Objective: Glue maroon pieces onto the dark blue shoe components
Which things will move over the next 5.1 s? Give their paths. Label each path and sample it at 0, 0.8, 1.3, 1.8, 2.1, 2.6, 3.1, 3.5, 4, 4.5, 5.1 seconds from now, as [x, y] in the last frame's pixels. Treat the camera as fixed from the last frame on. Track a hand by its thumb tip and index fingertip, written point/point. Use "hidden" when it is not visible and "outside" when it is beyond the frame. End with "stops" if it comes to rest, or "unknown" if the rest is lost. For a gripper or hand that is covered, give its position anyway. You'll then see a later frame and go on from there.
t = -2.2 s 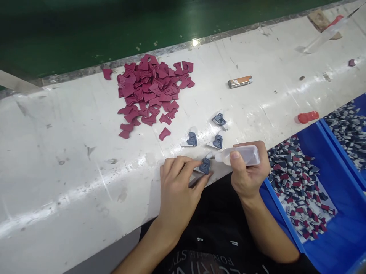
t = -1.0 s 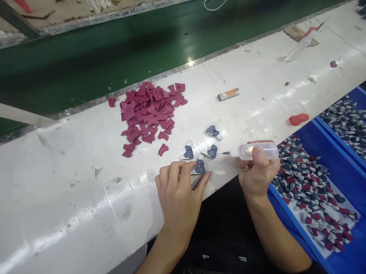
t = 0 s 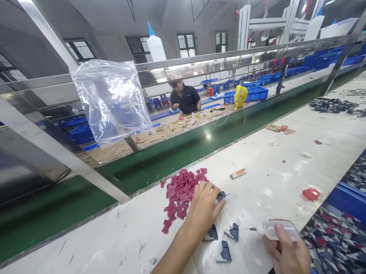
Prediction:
clear glue bottle: [279, 230] [265, 256] [259, 260] [264, 266] [265, 265] [263, 253] [262, 254] [264, 254] [260, 255] [258, 253] [274, 250]
dark blue shoe component: [221, 197] [235, 273] outside stops
left hand: [222, 203]/[221, 199] outside/[233, 269] outside/[236, 270] stops
right hand: [272, 222]/[272, 230] [259, 250]/[263, 256] [251, 255]/[256, 260] [255, 261]/[263, 268] [255, 258]/[264, 267] [254, 248]/[262, 254] [254, 249]/[261, 253] [254, 249]/[264, 256] [253, 249]/[260, 257] [251, 246]/[258, 255] [264, 241]/[270, 247]

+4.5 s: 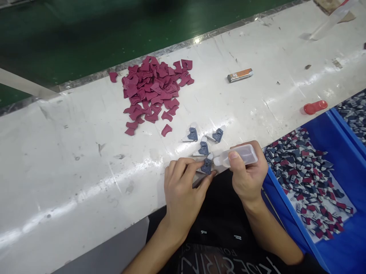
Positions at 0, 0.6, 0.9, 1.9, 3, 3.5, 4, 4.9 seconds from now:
clear glue bottle: [237, 156] [258, 155] [254, 123] [223, 96] stops
dark blue shoe component: [206, 166] [206, 167] [203, 167] [177, 162] hidden hidden [201, 163] [203, 153]
maroon piece: hidden hidden hidden hidden hidden hidden [216, 160] [208, 147]
left hand: [209, 170]/[205, 166] [207, 170]/[205, 166] [204, 170]/[203, 166] [178, 166]/[174, 165] unknown
right hand: [229, 150]/[233, 157] [249, 147]/[249, 151] [248, 124]/[258, 120] [188, 112]/[181, 111] unknown

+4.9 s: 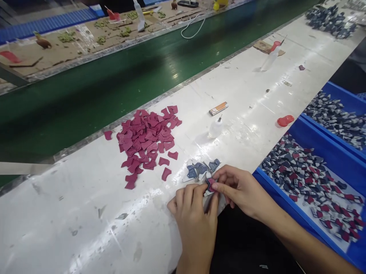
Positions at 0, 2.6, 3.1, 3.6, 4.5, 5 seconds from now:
dark blue shoe component: [208, 187] hidden hidden hidden [156, 194] [156, 194]
maroon piece: [212, 183] hidden hidden hidden [154, 195] [154, 195]
maroon piece: hidden hidden [162, 133] [203, 156] [221, 163] [217, 161]
right hand: [208, 183]/[212, 184] [194, 174]/[205, 185] [164, 139]/[163, 138] [199, 154]/[201, 159] [217, 160]/[220, 158] [214, 161]/[218, 157]

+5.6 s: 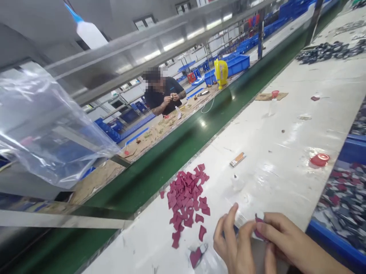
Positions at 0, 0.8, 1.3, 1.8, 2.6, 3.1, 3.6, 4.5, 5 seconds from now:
dark blue shoe component: [232, 224] [232, 224] [232, 224] [232, 224] [232, 224] [232, 224] [232, 224] [237, 224] [256, 245]
dark blue shoe component: [259, 227] [260, 232] [263, 237] [258, 246] [251, 206] stops
maroon piece: [260, 228] [259, 236] [261, 241] [257, 254] [252, 206] stops
maroon piece: hidden hidden hidden hidden hidden [202, 200] [216, 215] [270, 232] [269, 247]
left hand: [250, 237]/[250, 222] [260, 234]/[261, 240] [260, 238]/[264, 246] [255, 254]/[262, 260] [227, 242]/[222, 229] [214, 252]/[215, 242] unknown
right hand: [247, 218]/[255, 236] [255, 228]/[273, 251] [260, 232]/[277, 256] [252, 246]/[271, 264] [248, 205]/[257, 206] [202, 204]/[203, 200] [212, 216]/[213, 219] [261, 233]/[253, 227] [258, 242]/[268, 243]

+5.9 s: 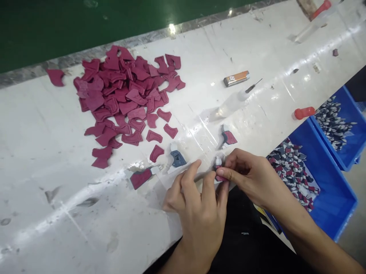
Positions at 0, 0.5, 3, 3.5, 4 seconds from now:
dark blue shoe component: [218, 169] [233, 181] hidden [266, 106] [259, 119]
maroon piece: [220, 175] [230, 180] hidden [261, 112] hidden
left hand: [221, 179]/[214, 177] [216, 187]/[222, 177] [161, 139]/[165, 129] [173, 129]/[169, 132] [169, 120]/[171, 127]
right hand: [215, 168]/[226, 175] [216, 189]/[224, 193] unknown

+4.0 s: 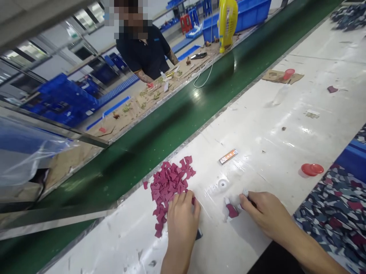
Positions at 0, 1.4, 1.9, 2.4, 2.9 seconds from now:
dark blue shoe component: [198, 234] [198, 234] [198, 234] [219, 229] [225, 228]
maroon piece: [193, 201] [230, 236] [231, 244] [230, 227] [230, 231]
right hand: [239, 193]/[256, 213] [231, 242]/[230, 246] [229, 243]/[231, 247] [229, 225]/[229, 228] [226, 227]/[227, 225]

